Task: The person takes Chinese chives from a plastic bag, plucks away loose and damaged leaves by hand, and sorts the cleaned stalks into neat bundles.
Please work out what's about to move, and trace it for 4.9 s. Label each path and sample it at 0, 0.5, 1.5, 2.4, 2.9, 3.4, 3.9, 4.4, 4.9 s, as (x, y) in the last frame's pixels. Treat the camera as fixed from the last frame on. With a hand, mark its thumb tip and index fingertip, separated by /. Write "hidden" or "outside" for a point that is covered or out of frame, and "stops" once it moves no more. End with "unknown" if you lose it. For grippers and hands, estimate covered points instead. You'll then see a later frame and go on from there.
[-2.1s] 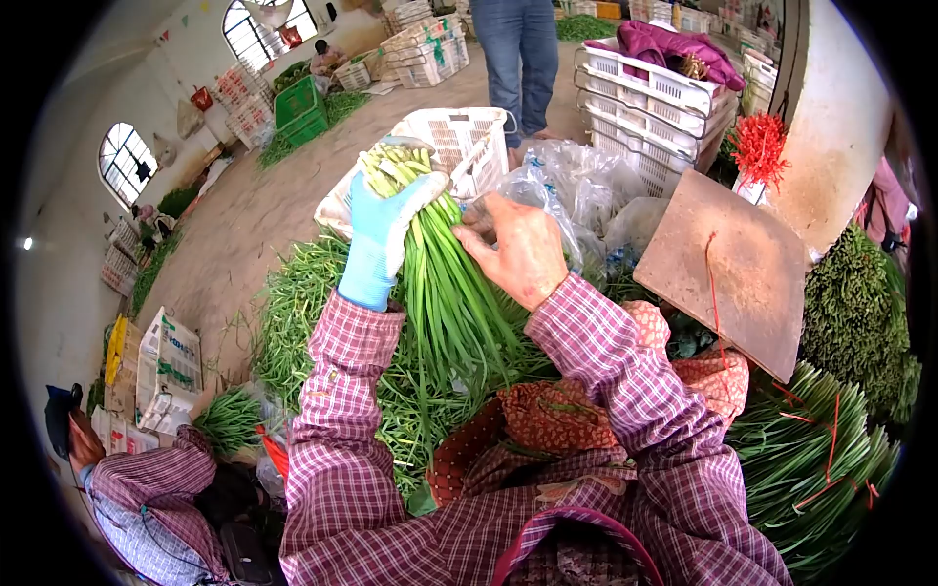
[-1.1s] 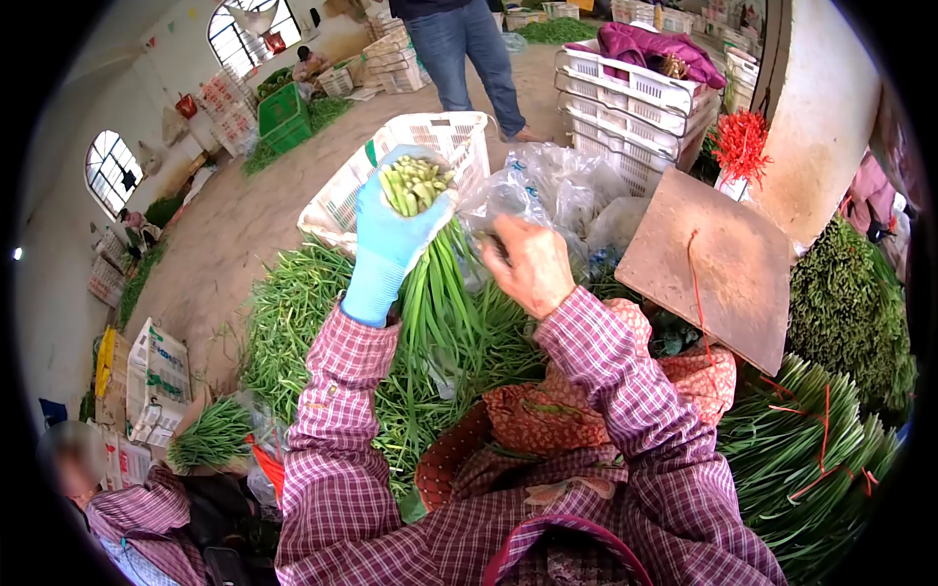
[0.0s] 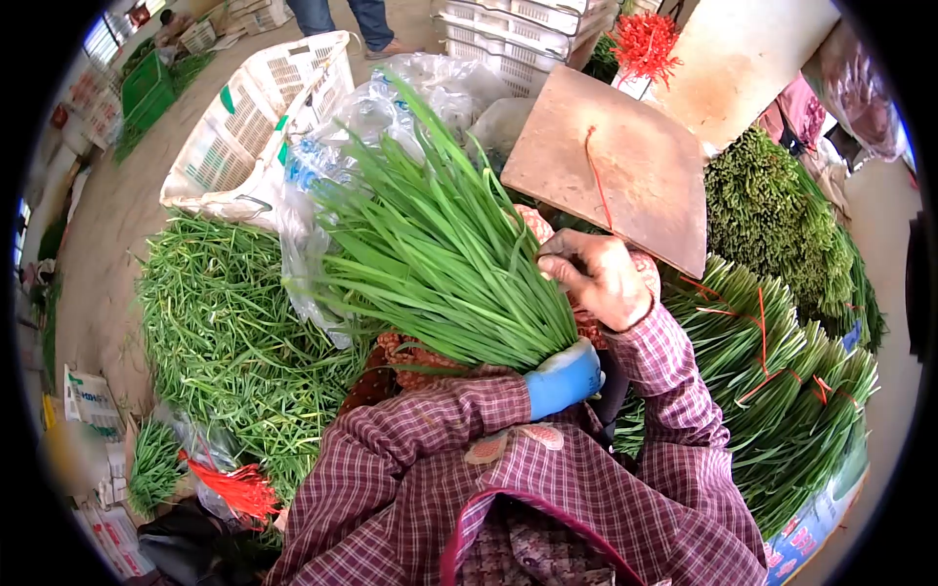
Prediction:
bunch of Chinese chives: (454, 271) (441, 274) (454, 269) (475, 211) (488, 207) (474, 217) (461, 231) (308, 261) (244, 230)
left hand: (579, 378)/(577, 376) (598, 383)/(612, 371) (579, 382)/(569, 379) (607, 375)/(593, 371) (602, 378)/(593, 373) (594, 383)/(589, 376) (584, 393)/(584, 384) (200, 197)/(200, 152) (89, 199)/(88, 184)
right hand: (544, 263)/(546, 260) (498, 268)/(509, 262) (486, 161)/(501, 156) (373, 304)/(379, 287) (276, 302)/(293, 295) (312, 308)/(321, 303) (262, 365)/(256, 348) (539, 104)/(531, 86) (332, 271)/(324, 257)

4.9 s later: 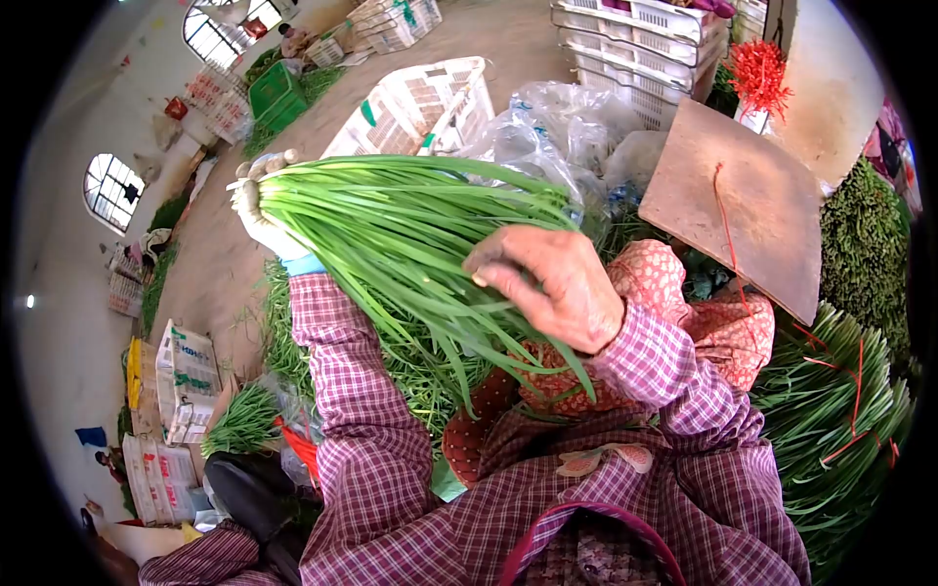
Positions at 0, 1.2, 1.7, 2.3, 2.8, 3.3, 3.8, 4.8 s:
bunch of Chinese chives: (403, 231) (401, 230) (389, 242) (396, 241) (397, 247) (400, 247) (388, 223) (868, 102)
left hand: (247, 181)/(244, 168) (260, 170)/(254, 156) (278, 180)/(264, 161) (271, 196)/(261, 170) (339, 192)/(323, 160) (354, 178)/(343, 155) (291, 146)/(277, 116) unknown
right hand: (493, 275)/(487, 262) (462, 274)/(472, 262) (540, 327)/(550, 315) (444, 242)/(450, 233) (467, 214)/(473, 202) (573, 235)/(569, 237) (481, 265)/(497, 126) unknown

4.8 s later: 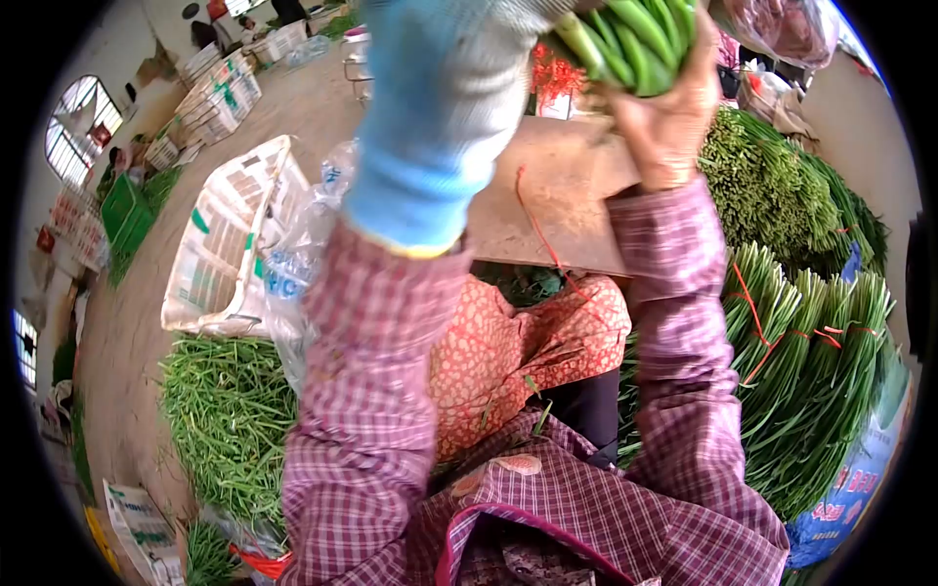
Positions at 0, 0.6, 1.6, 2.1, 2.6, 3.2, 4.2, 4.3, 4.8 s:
bunch of Chinese chives: (633, 37) (553, 188) stops
bunch of Chinese chives: hidden hidden hidden hidden hidden (387, 284) (324, 309) (333, 309) (285, 160)
clear plastic bag with blue print: (305, 249) (305, 249) (305, 249) (305, 249) (331, 222) (334, 211) (234, 259) stops
left hand: (575, 36)/outside (458, 172)/(470, 165) (349, 320)/(341, 316) (365, 292)/(362, 287) (365, 268)/(373, 284) (406, 269)/(380, 259) (360, 316)/(331, 302) (371, 321)/(339, 301) (356, 359)/(336, 332)
right hand: (557, 59)/outside (539, 227)/(547, 168) (456, 213)/(447, 178) (353, 268)/(362, 271) (389, 190)/(381, 175) (389, 195)/(385, 178) (315, 321)/(303, 278) (321, 314)/(311, 284) (293, 91)/(291, 92)

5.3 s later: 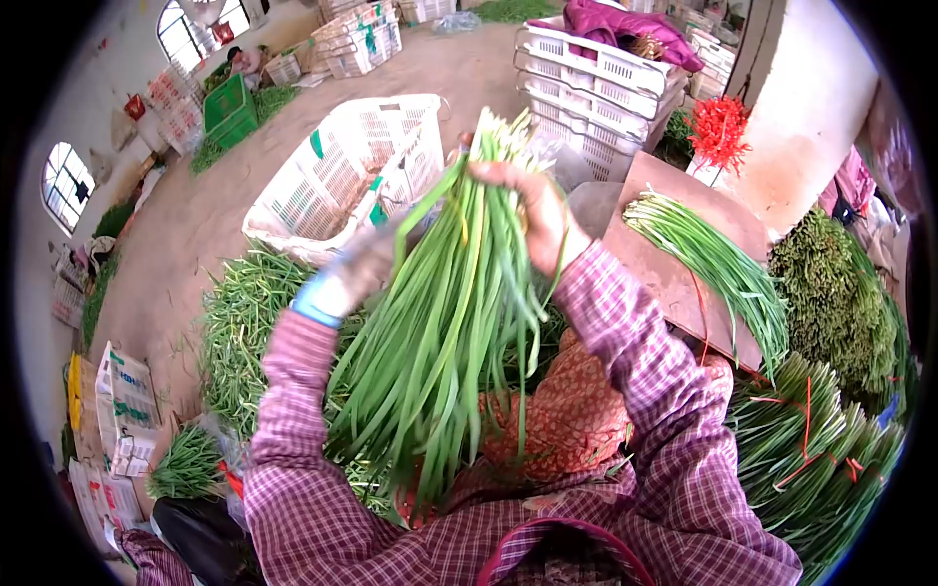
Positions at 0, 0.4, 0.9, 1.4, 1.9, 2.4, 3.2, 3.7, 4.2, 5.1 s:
bunch of Chinese chives: (447, 300) (476, 360) (468, 358) (420, 318) (410, 303) (408, 306) (400, 339) (382, 338) (354, 351) (334, 359)
left hand: (348, 255)/(391, 205) (428, 349)/(475, 308) (414, 381)/(482, 343) (391, 303)/(413, 284) (456, 338)/(446, 301) (443, 352)/(431, 327) (413, 403)/(411, 369) (397, 411)/(403, 389) (371, 422)/(382, 395) (352, 423)/(372, 356)
right hand: (478, 172)/(457, 164) (495, 292)/(483, 252) (421, 260)/(425, 220) (430, 393)/(464, 318) (439, 377)/(459, 300) (492, 264)/(512, 214) (582, 153)/(585, 146) (437, 300)/(439, 272) (539, 208)/(538, 207) (537, 241)/(543, 235)

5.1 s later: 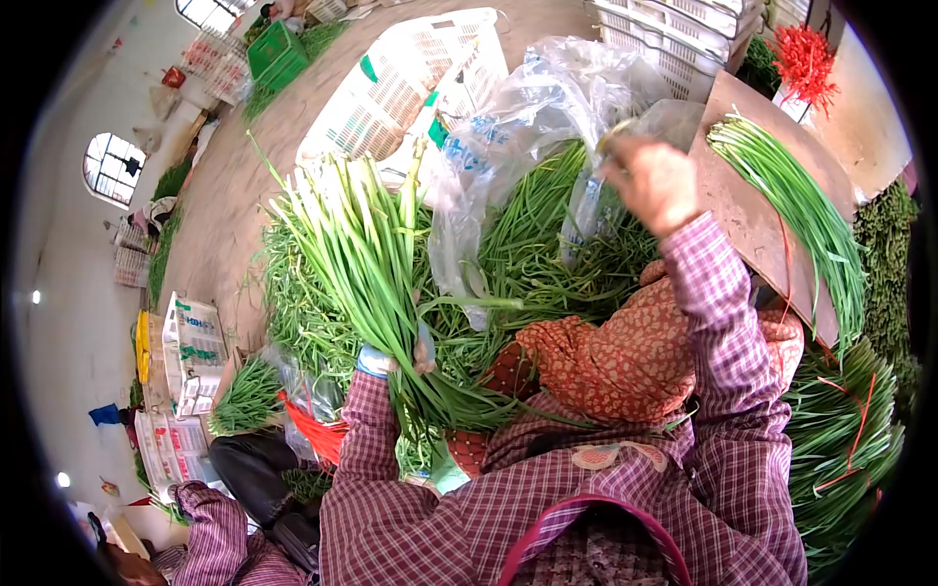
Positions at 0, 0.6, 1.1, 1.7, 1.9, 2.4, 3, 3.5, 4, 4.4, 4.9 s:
bunch of Chinese chives: (374, 290) (383, 283) (388, 284) (413, 288) (415, 292) (405, 288) (412, 281) (425, 274) (436, 285) (451, 279) (459, 278)
left hand: (390, 360)/(417, 284) (399, 368)/(429, 288) (395, 361)/(440, 303) (406, 373)/(446, 343) (400, 374)/(439, 359) (393, 359)/(429, 345) (402, 368)/(437, 339) (410, 355)/(436, 319) (446, 351)/(442, 300) (466, 347)/(465, 306) (468, 353)/(465, 309)
right hand: (605, 157)/(612, 151) (484, 234)/(489, 221) (447, 257)/(456, 243) (542, 350)/(544, 346) (625, 328)/(618, 319) (501, 227)/(506, 212) (533, 188)/(528, 165) (615, 106)/(617, 100) (538, 199)/(548, 190) (474, 237)/(515, 215) (512, 189)/(521, 198)

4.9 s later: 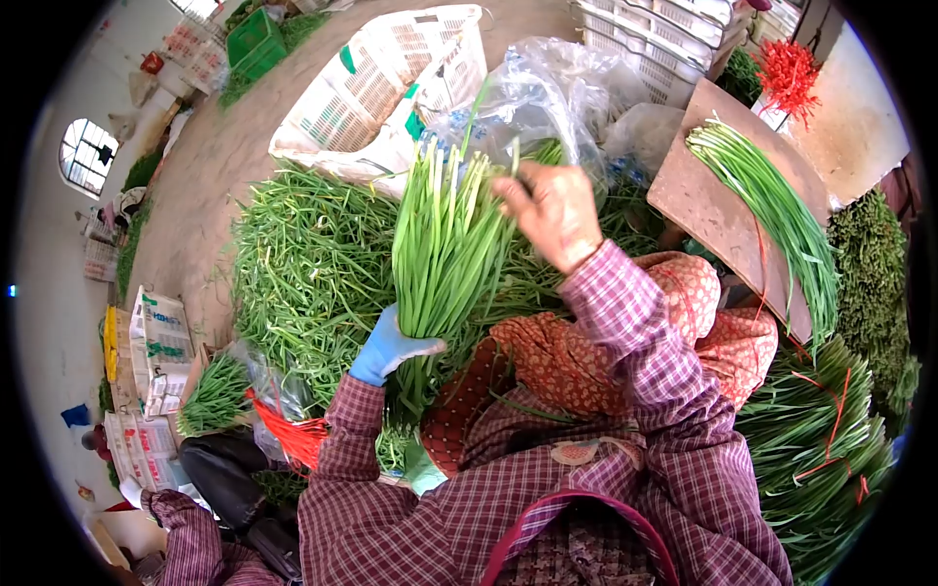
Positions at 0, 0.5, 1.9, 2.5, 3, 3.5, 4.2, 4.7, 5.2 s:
bunch of Chinese chives: (437, 271) (429, 286) (449, 281) (455, 278) (456, 276) (418, 265) (430, 247) (420, 251) (401, 244)
left hand: (446, 348)/(442, 303) (426, 355)/(424, 318) (418, 338)/(411, 284) (421, 337)/(415, 283) (429, 328)/(422, 270) (388, 320)/(376, 271) (383, 305)/(379, 242) (353, 301)/(367, 244) (378, 303)/(359, 252)
right hand: (497, 180)/(505, 190) (545, 192)/(549, 158) (469, 201)/(472, 159) (521, 209)/(523, 188) (513, 210)/(506, 197) (648, 149)/(652, 143) (522, 219)/(528, 221) (512, 194)/(544, 190) (596, 181)/(601, 178)

